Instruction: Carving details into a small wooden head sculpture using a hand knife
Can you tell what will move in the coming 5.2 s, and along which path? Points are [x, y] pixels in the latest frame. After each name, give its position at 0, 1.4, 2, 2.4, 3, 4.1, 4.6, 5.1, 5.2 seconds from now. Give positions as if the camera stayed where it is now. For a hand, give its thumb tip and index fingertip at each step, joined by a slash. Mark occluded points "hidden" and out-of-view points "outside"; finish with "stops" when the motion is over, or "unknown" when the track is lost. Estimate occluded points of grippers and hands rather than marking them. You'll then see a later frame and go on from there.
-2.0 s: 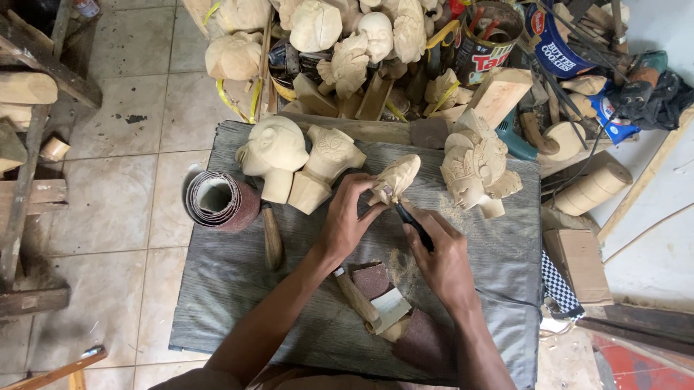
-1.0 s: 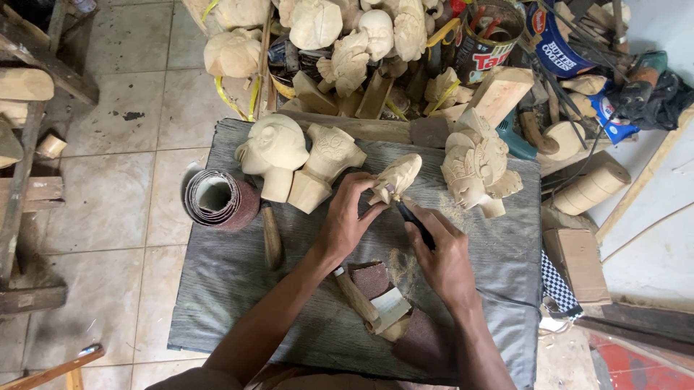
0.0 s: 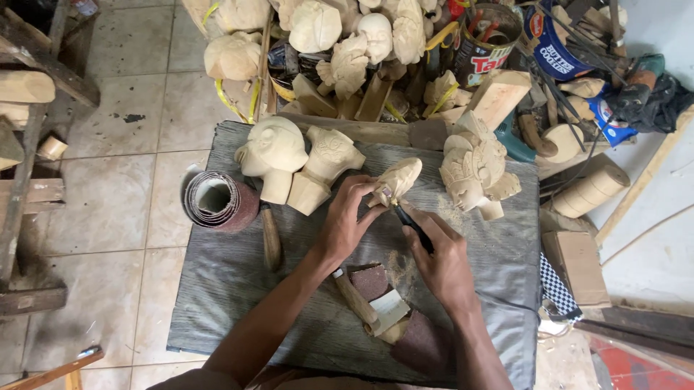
small carved wooden head: [397, 181] [393, 185] [395, 188] [395, 193] [391, 194] [397, 193] [394, 196] stops
black corded rotary carving tool: [412, 225] [422, 225] [421, 227] [420, 229] [433, 219] [417, 226] [415, 228] stops
left hand: [387, 208]/[378, 186] [374, 205]/[376, 184] [375, 208]/[378, 188] [374, 214]/[379, 193] [364, 203]/[374, 182] [387, 208]/[383, 190] stops
right hand: [405, 228]/[402, 210] [412, 226]/[405, 206] [413, 227]/[405, 208] [409, 229]/[402, 211] [428, 223]/[423, 203] [411, 225]/[408, 206] [409, 230]/[404, 210] stops

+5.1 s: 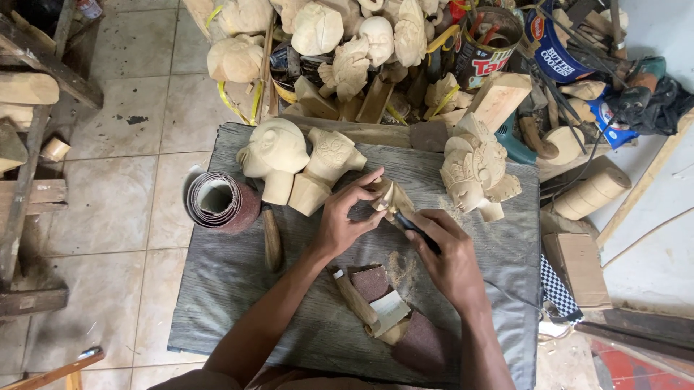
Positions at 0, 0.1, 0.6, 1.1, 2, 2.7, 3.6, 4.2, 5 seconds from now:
black corded rotary carving tool: [415, 231] [415, 232] [420, 227] [427, 222] [419, 227] [411, 235] [413, 234] [408, 237] [411, 232]
right hand: [408, 230]/[406, 213] [407, 232]/[403, 214] [411, 227]/[408, 212] [420, 223]/[414, 203] [412, 228]/[409, 212] [405, 235]/[401, 222] [408, 234]/[405, 221] [404, 238]/[400, 229] [407, 233]/[404, 223]

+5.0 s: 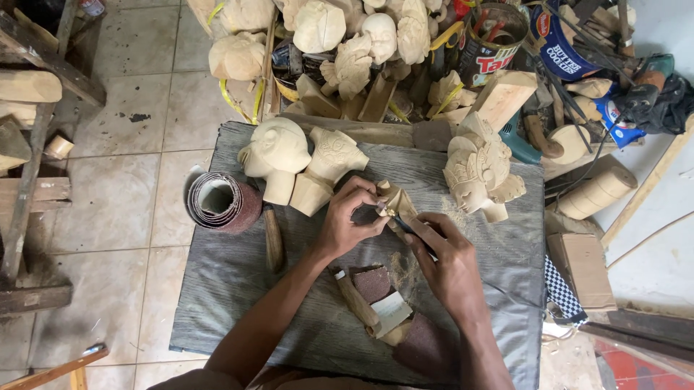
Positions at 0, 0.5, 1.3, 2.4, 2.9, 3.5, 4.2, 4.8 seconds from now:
small carved wooden head: [397, 206] [395, 206] [392, 209] [389, 210] [386, 202] [389, 203] [382, 197] [383, 197]
black corded rotary carving tool: [413, 234] [416, 232] [422, 228] [430, 222] stops
left hand: [387, 214]/[379, 206] [388, 214]/[376, 206] [385, 214]/[379, 202] [386, 214]/[375, 203] [389, 214]/[375, 205] [395, 220]/[378, 198] [390, 214]/[370, 188] [390, 215]/[371, 187]
right hand: [410, 235]/[406, 224] [412, 234]/[409, 218] [416, 228]/[414, 212] [423, 227]/[418, 207] [430, 223]/[425, 202] [426, 226]/[419, 206] [432, 224]/[424, 207] [428, 222]/[420, 202]

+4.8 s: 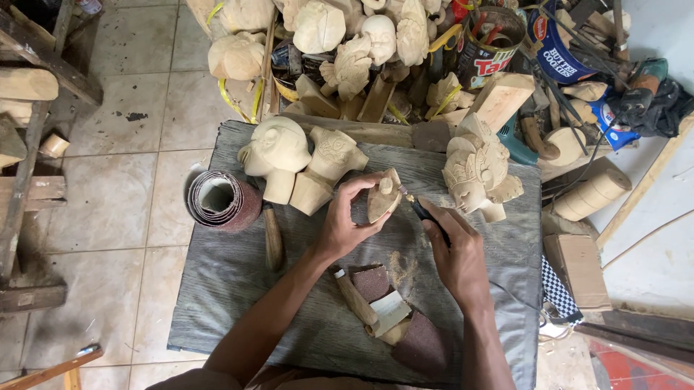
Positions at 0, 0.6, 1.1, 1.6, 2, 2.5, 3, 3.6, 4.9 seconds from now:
black corded rotary carving tool: [430, 221] [431, 224] [428, 226] [426, 228] [422, 231] [409, 238] [411, 234] [417, 233] [425, 226]
right hand: [428, 221]/[420, 202] [427, 225]/[421, 207] [423, 227]/[416, 209] [423, 228]/[414, 210] [416, 231]/[407, 214] [403, 239]/[392, 221] [406, 238]/[400, 213] [410, 234]/[401, 215] [419, 229]/[414, 214]

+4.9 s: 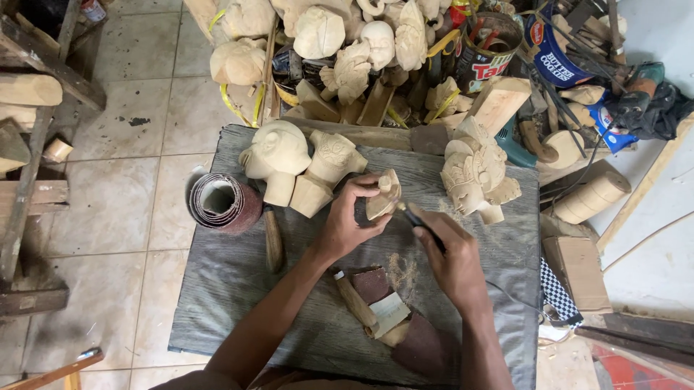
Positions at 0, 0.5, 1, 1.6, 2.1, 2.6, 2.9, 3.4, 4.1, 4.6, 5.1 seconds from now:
left hand: [390, 216]/[375, 193] [391, 219]/[379, 197] [390, 218]/[383, 190] [396, 220]/[381, 179] [394, 218]/[381, 181] [395, 221]/[385, 182] [397, 217]/[385, 178] [389, 221]/[387, 184] [393, 225]/[380, 171] [395, 225]/[381, 172] [392, 219]/[375, 179]
right hand: [417, 230]/[412, 216] [423, 230]/[417, 214] [422, 231]/[415, 215] [428, 233]/[424, 215] [414, 230]/[411, 208] [428, 227]/[426, 205] [430, 227]/[429, 205] [428, 225]/[425, 202] [423, 218]/[423, 200] [419, 221]/[415, 205] [407, 225]/[405, 211]

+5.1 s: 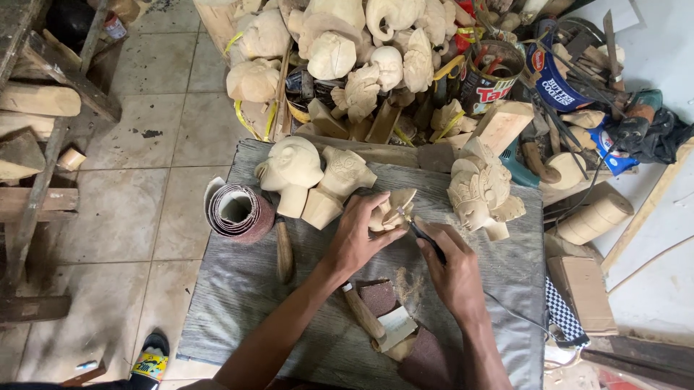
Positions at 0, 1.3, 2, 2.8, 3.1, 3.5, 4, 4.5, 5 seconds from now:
black corded rotary carving tool: [427, 239] [433, 233] [420, 239] [428, 234] [430, 232] [436, 227] [439, 224] [434, 230] [435, 229]
right hand: [417, 238]/[415, 224] [424, 235]/[423, 222] [412, 240]/[408, 221] [419, 236]/[419, 219] [422, 236]/[423, 216] [430, 230]/[432, 210] [433, 229]/[438, 211] [426, 233]/[429, 216] [427, 232]/[429, 212]

